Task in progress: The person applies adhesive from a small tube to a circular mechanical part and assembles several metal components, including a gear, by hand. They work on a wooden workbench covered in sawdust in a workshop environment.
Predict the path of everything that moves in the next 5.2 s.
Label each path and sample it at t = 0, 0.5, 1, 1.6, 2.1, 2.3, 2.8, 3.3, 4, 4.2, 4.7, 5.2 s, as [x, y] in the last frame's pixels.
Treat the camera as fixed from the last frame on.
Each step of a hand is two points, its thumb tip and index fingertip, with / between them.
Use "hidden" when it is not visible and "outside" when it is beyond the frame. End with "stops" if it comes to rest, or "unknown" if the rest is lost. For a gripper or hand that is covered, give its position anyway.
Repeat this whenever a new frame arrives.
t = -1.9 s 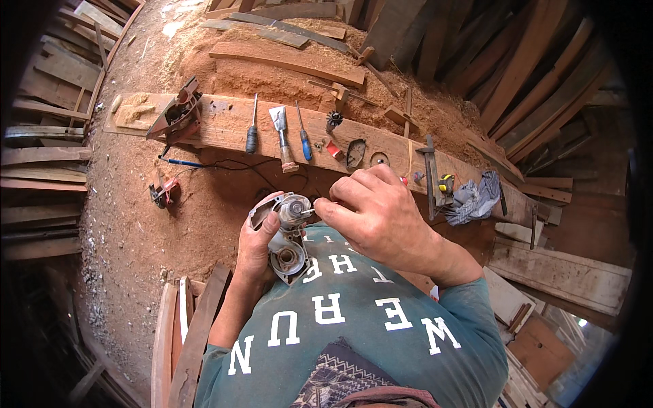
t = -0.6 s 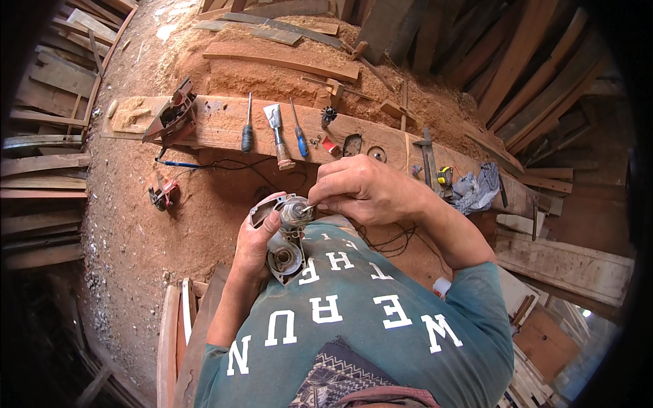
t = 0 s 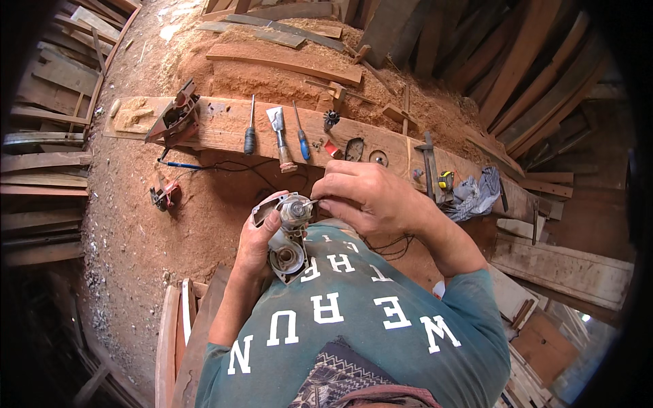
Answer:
silver metal gear housing: [287, 235] [289, 232] [290, 231] [290, 230] [291, 232] [290, 231] [293, 229] [297, 230] [285, 225] [286, 225] [288, 226] [302, 227]
small white adhesive tube with red tip: [311, 202] [313, 209] [315, 216] [309, 221] [311, 209] [312, 211] [350, 189] [357, 175] [384, 167] [388, 166] [399, 162] [399, 162]
left hand: [276, 211]/[287, 193] [280, 203]/[289, 194] [283, 202]/[287, 193] [283, 202]/[284, 194] [284, 204]/[287, 194] [283, 203]/[286, 192] [281, 205]/[296, 191] [289, 214]/[313, 184] [274, 206]/[295, 201] [276, 207]/[293, 204] [276, 210]/[293, 206] [297, 210]/[311, 192]
right hand: [324, 211]/[316, 196] [310, 209]/[306, 194] [316, 202]/[312, 190] [317, 210]/[313, 195] [313, 207]/[310, 189] [312, 207]/[311, 190] [319, 185]/[320, 177] [327, 177]/[326, 179] [394, 187]/[399, 181] [385, 171]/[389, 162] [397, 178]/[408, 179] [407, 165]/[413, 161]

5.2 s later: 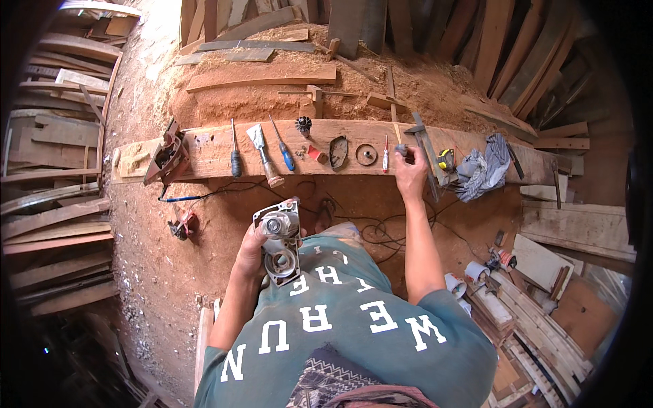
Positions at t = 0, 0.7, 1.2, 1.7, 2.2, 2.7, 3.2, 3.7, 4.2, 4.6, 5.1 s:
small blue-grey bottle with nozzle: [402, 150] [307, 218] [300, 228] [300, 222] [295, 217] [292, 221] [297, 215] [296, 216] [301, 218] [301, 219] [382, 143]
left hand: [265, 226]/[289, 204] [271, 219]/[297, 197] [270, 223]/[297, 199] [270, 222]/[298, 198] [271, 221]/[299, 195] [270, 218]/[297, 194] [271, 218]/[299, 195] [273, 217]/[299, 192] [271, 216]/[296, 192] [271, 214]/[296, 190] [267, 216]/[294, 201]
right hand: [398, 154]/[403, 148] [335, 223]/[319, 208] [329, 230]/[314, 217] [330, 225]/[316, 211] [325, 226]/[310, 207] [320, 230]/[308, 210] [328, 226]/[313, 204] [326, 227]/[313, 209] [332, 228]/[319, 210] [330, 230]/[318, 211] [380, 154]/[384, 138]

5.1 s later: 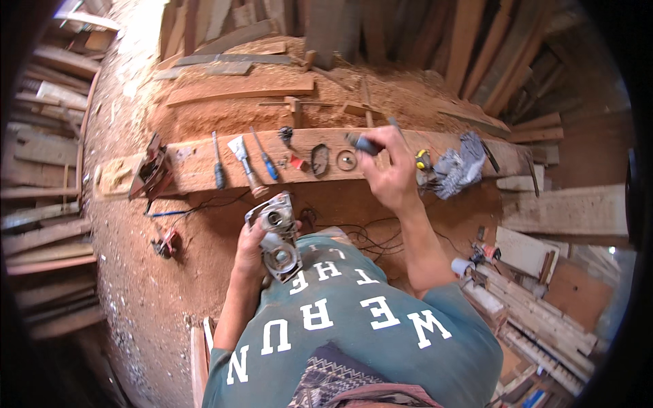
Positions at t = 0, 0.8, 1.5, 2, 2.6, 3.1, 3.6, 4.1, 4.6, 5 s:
small blue-grey bottle with nozzle: [364, 144] [376, 163] stops
left hand: [259, 223]/[281, 207] [257, 231]/[279, 215] [261, 226]/[282, 202] [267, 230]/[288, 200] [272, 230]/[291, 200] [270, 221]/[288, 200] [267, 218]/[285, 196] [267, 219]/[281, 195] [268, 223]/[276, 195] [271, 226]/[272, 197]
right hand: [362, 155]/[365, 140] [372, 167]/[376, 162] [369, 170]/[368, 171] [300, 197]/[299, 196] [300, 197]/[300, 197] [302, 217]/[299, 209] [301, 232]/[288, 220] [302, 232]/[292, 220] [294, 219]/[290, 193] [292, 224]/[287, 203]

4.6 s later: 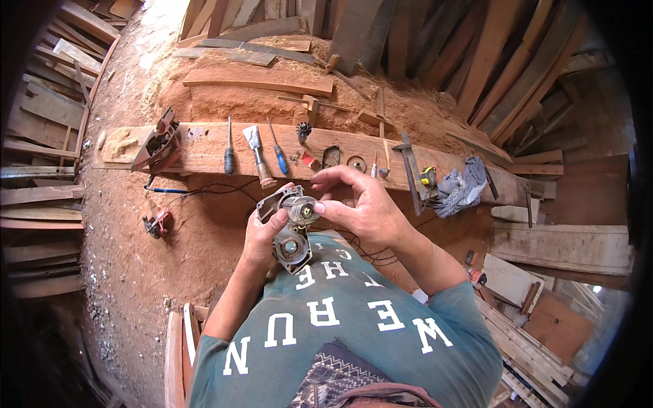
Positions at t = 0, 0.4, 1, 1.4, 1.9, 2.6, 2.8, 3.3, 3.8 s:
left hand: [284, 212]/[291, 186] [287, 215]/[287, 188] [287, 211]/[284, 186] [284, 202]/[282, 184] [289, 209]/[289, 200] [295, 220]/[294, 203] [296, 220]/[297, 204] [299, 224]/[296, 201] [303, 226]/[298, 202]
right hand: [315, 210]/[312, 185] [310, 215]/[305, 195] [315, 208]/[307, 196] [307, 198]/[305, 194] [302, 197]/[306, 198] [308, 212]/[308, 208] stops

